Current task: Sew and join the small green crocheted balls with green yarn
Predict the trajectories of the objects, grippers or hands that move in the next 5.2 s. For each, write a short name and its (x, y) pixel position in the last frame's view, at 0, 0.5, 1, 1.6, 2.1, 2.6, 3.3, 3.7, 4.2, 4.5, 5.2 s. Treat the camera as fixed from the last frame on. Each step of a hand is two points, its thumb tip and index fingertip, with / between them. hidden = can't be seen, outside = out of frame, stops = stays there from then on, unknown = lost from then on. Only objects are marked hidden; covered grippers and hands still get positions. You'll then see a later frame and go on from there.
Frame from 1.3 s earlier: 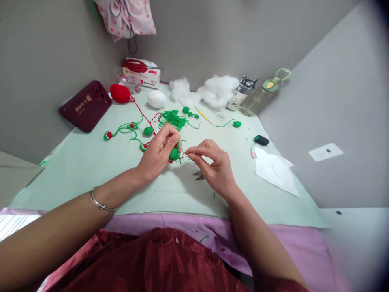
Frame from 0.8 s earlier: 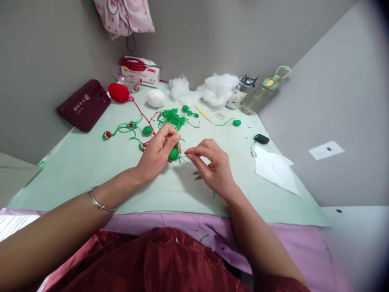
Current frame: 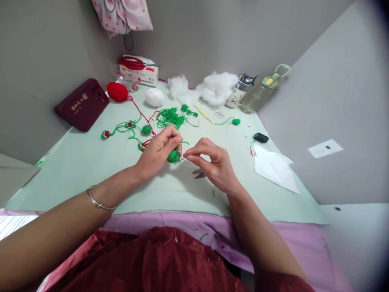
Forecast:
small green crocheted ball: (173, 156) (167, 149) (166, 143) (174, 144) (179, 134) (183, 140) (183, 144) (184, 144) (188, 144) (189, 143) (190, 147)
sewing needle: (182, 158) (178, 169) hidden hidden (206, 144) (202, 137) (193, 145) (193, 147) (194, 147) (195, 144) (197, 147)
left hand: (185, 136)/(179, 146) (177, 128)/(170, 136) (173, 125)/(167, 132) (175, 125)/(169, 134) (170, 120)/(170, 129) (184, 141)/(180, 133) (187, 143)/(181, 138) (187, 150)/(180, 140) (191, 150)/(185, 140) (189, 149)/(186, 140) (194, 156)/(190, 145)
right hand: (187, 156)/(183, 158) (182, 173)/(181, 175) (222, 150)/(221, 152) (207, 170)/(205, 168) (211, 151)/(208, 152) (208, 143)/(208, 145) (203, 147)/(197, 149) (202, 148)/(196, 151) (196, 148)/(193, 150) (198, 147)/(195, 146) (197, 150)/(198, 152)

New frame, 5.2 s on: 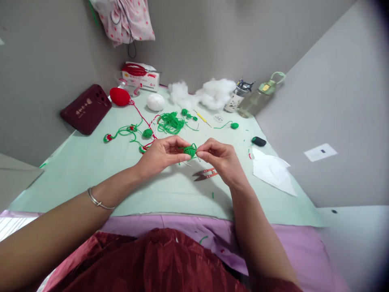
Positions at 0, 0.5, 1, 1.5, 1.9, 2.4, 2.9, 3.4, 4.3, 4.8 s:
small green crocheted ball: (190, 151) (189, 149) (190, 158) (185, 154) (184, 147) (184, 148) (188, 151) (186, 149) (183, 152) (182, 160)
left hand: (193, 159)/(190, 149) (193, 154)/(191, 147) (194, 164)/(194, 158) (188, 159)/(189, 154) (187, 153)/(189, 144) (188, 155)/(189, 146) (190, 156)/(192, 147) (190, 153)/(190, 146) (190, 156)/(184, 151) (191, 156)/(189, 158)
right hand: (196, 153)/(198, 155) (197, 148)/(195, 142) (199, 147)/(199, 152) (232, 131)/(231, 136) (202, 149)/(201, 150) (198, 154)/(194, 157) (196, 154)/(194, 156) (192, 150)/(193, 153) (188, 151)/(187, 153) (216, 134)/(219, 142)

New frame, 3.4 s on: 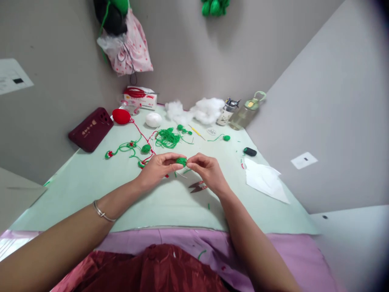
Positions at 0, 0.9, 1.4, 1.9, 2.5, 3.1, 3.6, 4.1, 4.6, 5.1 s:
small green crocheted ball: (181, 162) (179, 165) (177, 173) (176, 169) (177, 165) (177, 166) (178, 167) (179, 169) (172, 167) (145, 149)
orange thread snips: (201, 186) (201, 186) (201, 186) (201, 186) (203, 187) (194, 165) (193, 167) (192, 167) (207, 180) (208, 181)
left hand: (185, 166)/(185, 159) (185, 169)/(179, 165) (185, 169)/(184, 171) (182, 162)/(186, 163) (184, 170)/(186, 160) (183, 172)/(186, 155) (183, 173)/(186, 155) (183, 175)/(187, 157) (176, 171)/(182, 152) (153, 149)/(158, 136)
right hand: (186, 164)/(188, 166) (183, 165)/(183, 166) (206, 149)/(210, 155) (208, 149)/(213, 155) (211, 190)/(205, 189) (196, 165)/(188, 166) (193, 167)/(189, 173) (192, 170)/(187, 172) (206, 168)/(200, 171) (196, 156)/(193, 159)

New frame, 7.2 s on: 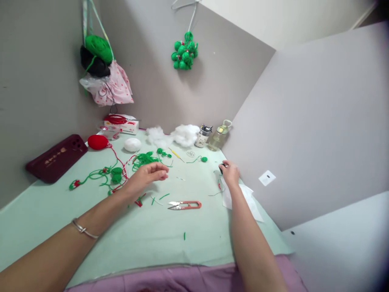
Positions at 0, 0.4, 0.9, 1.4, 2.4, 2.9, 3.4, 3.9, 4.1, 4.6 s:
dark thread spool: (222, 168) (180, 171) (169, 176) (176, 168) (210, 159) (213, 159) (177, 170) (168, 169) (160, 167) (147, 158)
left hand: (168, 171)/(167, 171) (170, 172)/(170, 177) (167, 173)/(172, 178) (170, 179)/(169, 179) (146, 173)/(142, 174) (152, 204)/(156, 207) (169, 179)/(174, 173) (160, 165)/(163, 178) (155, 162)/(154, 174) (140, 155)/(140, 161)
right hand: (219, 162)/(220, 161) (184, 165)/(183, 162) (174, 172)/(170, 166) (181, 165)/(181, 167) (214, 155)/(213, 158) (218, 155)/(211, 158) (182, 163)/(180, 167) (174, 175)/(167, 177) (190, 162)/(187, 166) (210, 163)/(214, 159)

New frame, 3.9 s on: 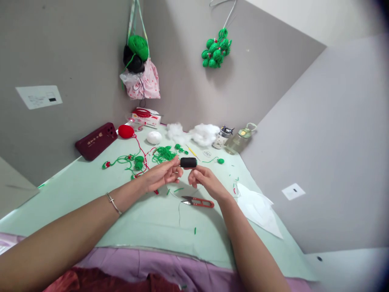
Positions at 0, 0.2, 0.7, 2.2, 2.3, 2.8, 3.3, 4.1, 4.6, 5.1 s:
dark thread spool: (188, 163) (180, 161) (169, 150) (179, 161) (174, 157) (181, 162) (166, 151) (174, 158) (164, 149) (179, 163)
left hand: (181, 158)/(182, 171) (176, 155)/(173, 166) (162, 146)/(162, 152) (175, 155)/(171, 164) (170, 152)/(166, 160) (175, 156)/(172, 164) (161, 150)/(161, 155) (170, 154)/(167, 160) (158, 147)/(157, 152) (175, 156)/(172, 163)
right hand: (193, 170)/(185, 171) (209, 160)/(206, 164) (229, 165)/(234, 162) (190, 177)/(185, 180) (205, 164)/(202, 171) (186, 178)/(184, 159) (234, 156)/(230, 159) (212, 160)/(208, 165) (238, 164)/(243, 160) (195, 171)/(191, 177)

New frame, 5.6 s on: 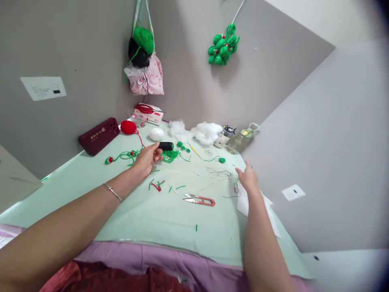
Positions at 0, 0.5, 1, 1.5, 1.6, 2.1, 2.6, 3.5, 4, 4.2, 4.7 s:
orange thread snips: (199, 200) (191, 199) (199, 195) (194, 170) (192, 170) (201, 174) (197, 184) (188, 208) stops
dark thread spool: (166, 146) (169, 146) (172, 149) (181, 155) (183, 157) (183, 158) (224, 157) (252, 184) stops
left hand: (161, 143)/(159, 148) (163, 143)/(162, 149) (165, 145)/(163, 149) (173, 149)/(170, 158) (176, 151)/(172, 162) (176, 151)/(172, 163) (184, 161)/(184, 164) (177, 176)/(178, 179) (187, 167)/(185, 164) (186, 168)/(187, 163) (187, 168)/(188, 164)

